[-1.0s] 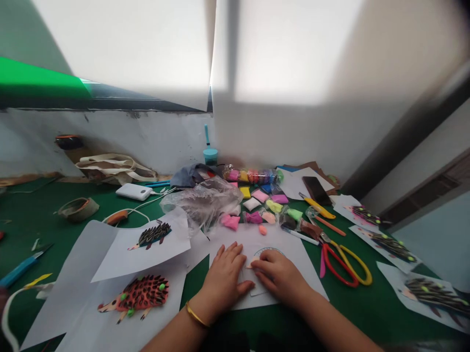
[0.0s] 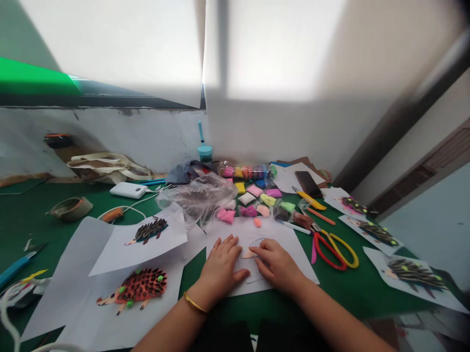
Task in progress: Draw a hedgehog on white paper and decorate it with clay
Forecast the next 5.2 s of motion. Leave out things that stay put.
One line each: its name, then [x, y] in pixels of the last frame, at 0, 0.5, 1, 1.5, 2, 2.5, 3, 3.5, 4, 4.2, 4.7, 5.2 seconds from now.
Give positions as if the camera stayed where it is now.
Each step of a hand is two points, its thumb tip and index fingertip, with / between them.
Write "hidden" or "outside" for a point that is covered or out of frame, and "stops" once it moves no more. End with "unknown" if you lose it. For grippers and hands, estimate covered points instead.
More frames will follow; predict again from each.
right hand: [258, 261]/[248, 250] [257, 261]/[247, 255] [259, 258]/[248, 246] [261, 258]/[249, 253] [260, 264]/[247, 260] [260, 266]/[245, 259] [254, 262]/[244, 254] [248, 261]/[244, 257] [244, 259]/[244, 259] [243, 256]/[242, 256] [250, 264]/[242, 263] [249, 264]/[242, 261]

